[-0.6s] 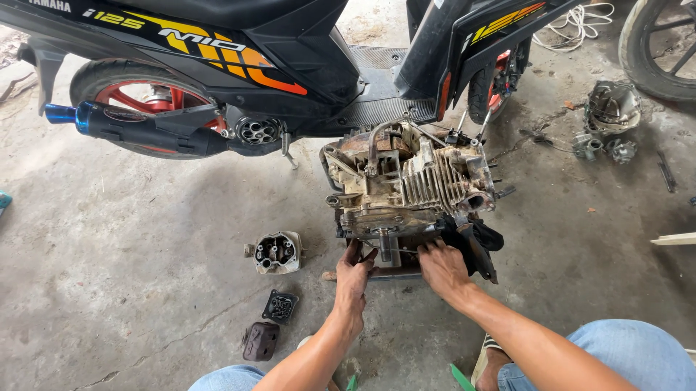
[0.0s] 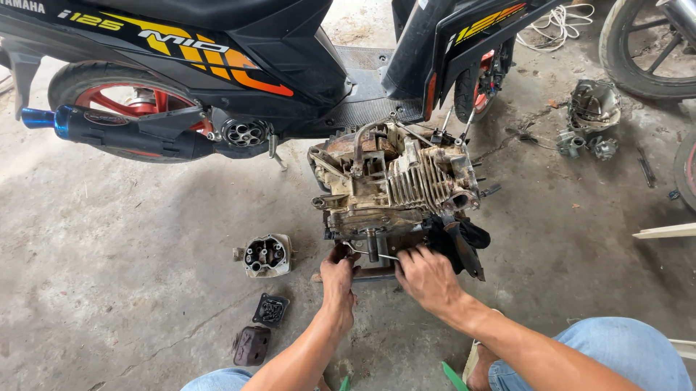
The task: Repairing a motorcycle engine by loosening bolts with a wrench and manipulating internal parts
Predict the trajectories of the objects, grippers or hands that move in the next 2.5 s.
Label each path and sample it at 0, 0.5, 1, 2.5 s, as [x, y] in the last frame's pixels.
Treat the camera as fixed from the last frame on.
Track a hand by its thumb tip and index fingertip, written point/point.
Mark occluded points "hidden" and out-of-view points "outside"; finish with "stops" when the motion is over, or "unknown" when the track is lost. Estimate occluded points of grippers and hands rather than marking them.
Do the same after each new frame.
right hand: [402, 262]/[404, 253] [388, 266]/[391, 257] [403, 256]/[407, 245] [420, 272]/[414, 254]

